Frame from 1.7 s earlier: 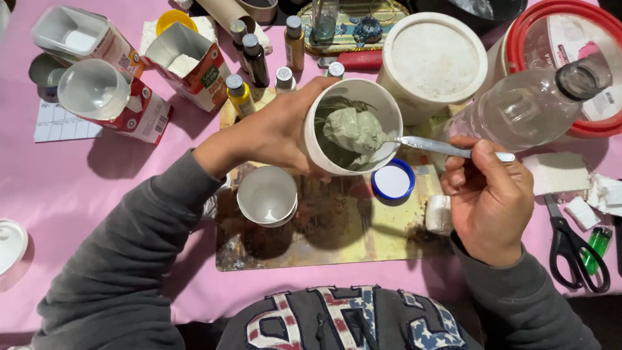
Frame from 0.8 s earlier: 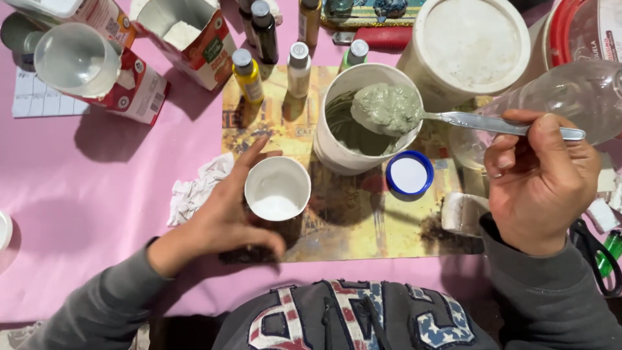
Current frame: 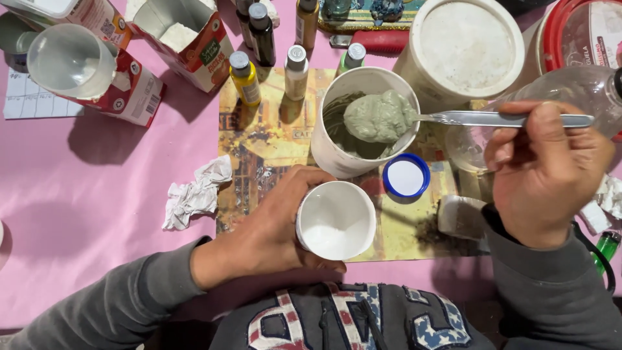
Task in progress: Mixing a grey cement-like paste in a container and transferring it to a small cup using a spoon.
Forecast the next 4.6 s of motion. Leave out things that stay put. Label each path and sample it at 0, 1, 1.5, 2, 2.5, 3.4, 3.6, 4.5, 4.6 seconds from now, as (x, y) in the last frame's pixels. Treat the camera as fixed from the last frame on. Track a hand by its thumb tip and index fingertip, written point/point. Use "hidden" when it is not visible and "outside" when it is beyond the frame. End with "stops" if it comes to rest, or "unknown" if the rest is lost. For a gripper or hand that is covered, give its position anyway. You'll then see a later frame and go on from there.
metal spoon: (465, 118) (453, 210) (468, 214) (474, 163) (481, 97) (474, 94) (474, 87) (473, 80) (475, 80)
small white paper cup: (335, 222) (330, 219) (329, 223) (316, 237) (327, 226) (345, 239) (342, 230) (344, 225) (346, 227)
left hand: (338, 275)/(337, 183) (339, 276)/(338, 181) (338, 273)/(335, 184) (325, 266)/(322, 200) (332, 267)/(330, 195) (343, 275)/(346, 206) (342, 262)/(341, 190) (336, 257)/(346, 204) (335, 258)/(347, 200)
right hand: (546, 105)/(511, 123) (596, 214)/(574, 219) (603, 214)/(591, 211) unknown

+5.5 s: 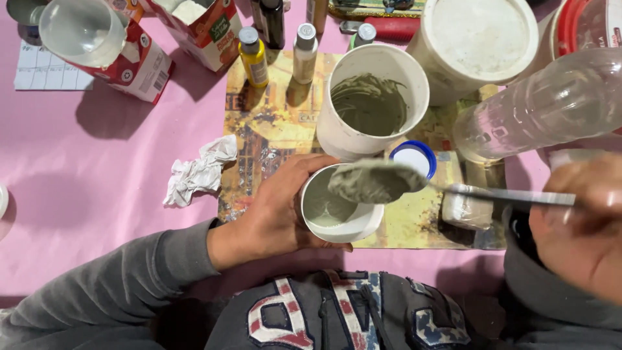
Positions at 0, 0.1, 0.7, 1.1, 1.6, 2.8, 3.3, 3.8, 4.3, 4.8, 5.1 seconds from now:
metal spoon: (457, 190) (443, 208) (414, 230) (414, 231) (426, 225) (515, 117) (516, 117) (516, 114) (517, 110) stops
small white paper cup: (340, 203) (340, 203) (337, 200) (337, 196) (335, 193) (343, 215) (344, 218) (346, 210) (347, 216) (348, 222) (348, 210)
left hand: (342, 249)/(339, 172) (343, 248)/(339, 170) (344, 252)/(335, 167) (343, 252)/(333, 164) (341, 249)/(332, 163) (341, 242)/(344, 191) (337, 258)/(344, 179) (337, 252)/(334, 164) (339, 254)/(348, 192) (338, 257)/(337, 178) (338, 256)/(336, 169)
right hand: (566, 204)/(568, 197) (565, 245)/(560, 239) (499, 265)/(516, 266) (486, 269)/(498, 267) (530, 304)/(522, 273) outside/(598, 201) outside/(599, 199) outside/(598, 196) outside/(595, 191) outside/(592, 192) outside/(592, 188)

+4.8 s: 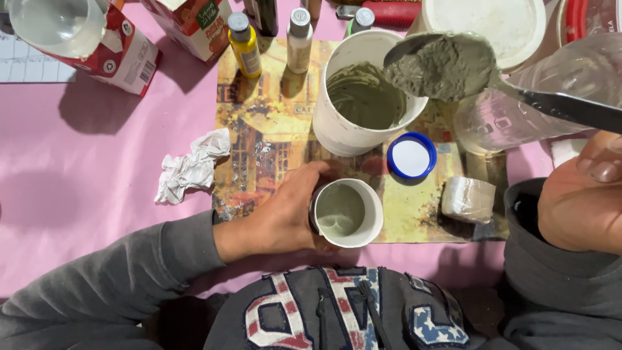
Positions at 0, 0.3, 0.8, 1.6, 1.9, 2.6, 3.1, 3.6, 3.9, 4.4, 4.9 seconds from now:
small white paper cup: (347, 213) (347, 200) (346, 195) (347, 198) (348, 191) (344, 203) (343, 202) (344, 206) (344, 209) (340, 208) (341, 198)
left hand: (337, 248)/(336, 168) (337, 248)/(335, 159) (339, 234)/(337, 157) (334, 241)/(337, 162) (333, 246)/(338, 159) (329, 243)/(340, 174) (327, 244)/(341, 183) (326, 245)/(343, 185) (324, 241)/(340, 183) (320, 243)/(341, 183) (335, 238)/(339, 167)
right hand: outside/(599, 180) outside/(599, 176) outside/(595, 170) outside/(595, 176) outside/(591, 169) outside/(587, 172) outside/(589, 168) outside/(587, 163) outside/(592, 165) outside/(583, 162) outside/(588, 160)

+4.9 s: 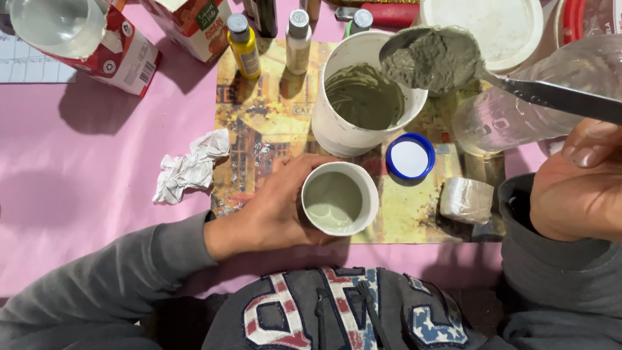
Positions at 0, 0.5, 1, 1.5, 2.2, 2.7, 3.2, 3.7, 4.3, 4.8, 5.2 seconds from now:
left hand: (333, 238)/(337, 167) (325, 241)/(338, 177) (328, 241)/(338, 175) (327, 238)/(338, 176) (325, 238)/(340, 179) (330, 237)/(340, 170) (326, 237)/(340, 173) (320, 239)/(339, 172) (330, 241)/(337, 165) (325, 243)/(341, 184) (328, 242)/(342, 189)
right hand: outside/(585, 159) outside/(587, 163) outside/(588, 164) outside/(585, 158) outside/(580, 144) outside/(583, 147) outside/(585, 150) outside/(584, 146) outside/(582, 141) outside/(579, 146) outside/(576, 142)

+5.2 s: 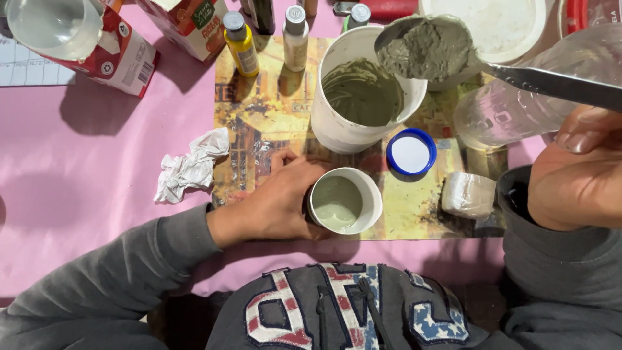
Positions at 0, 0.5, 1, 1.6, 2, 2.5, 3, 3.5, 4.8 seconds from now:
small white paper cup: (345, 200) (343, 204) (346, 198) (347, 212) (344, 205) (345, 208) (342, 200) (342, 201) (345, 215)
left hand: (329, 239)/(343, 187) (328, 245)/(344, 182) (332, 250)/(342, 172) (334, 253)/(341, 174) (332, 242)/(342, 172) (332, 243)/(345, 186) (333, 235)/(342, 176) (331, 237)/(340, 186) (327, 250)/(348, 171)

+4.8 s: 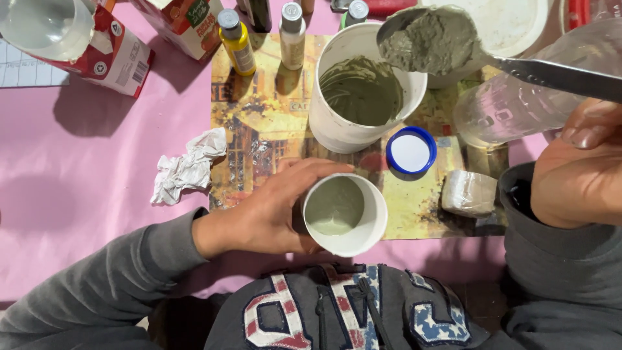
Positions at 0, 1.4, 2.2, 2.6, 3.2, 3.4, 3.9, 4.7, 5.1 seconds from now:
small white paper cup: (344, 214) (323, 227) (321, 228) (315, 202) (313, 186) (318, 186) (331, 195) (335, 204) (336, 199)
left hand: (326, 249)/(347, 169) (282, 255)/(349, 181) (293, 277)/(342, 185) (286, 253)/(336, 159) (282, 233)/(325, 162) (291, 233)/(331, 156) (316, 234)/(333, 172) (317, 234)/(340, 173) (316, 235)/(341, 180)
right hand: outside/(586, 130) outside/(577, 150) outside/(577, 155) outside/(577, 156) outside/(574, 149) outside/(573, 151) outside/(574, 149) outside/(573, 146) outside/(571, 142)

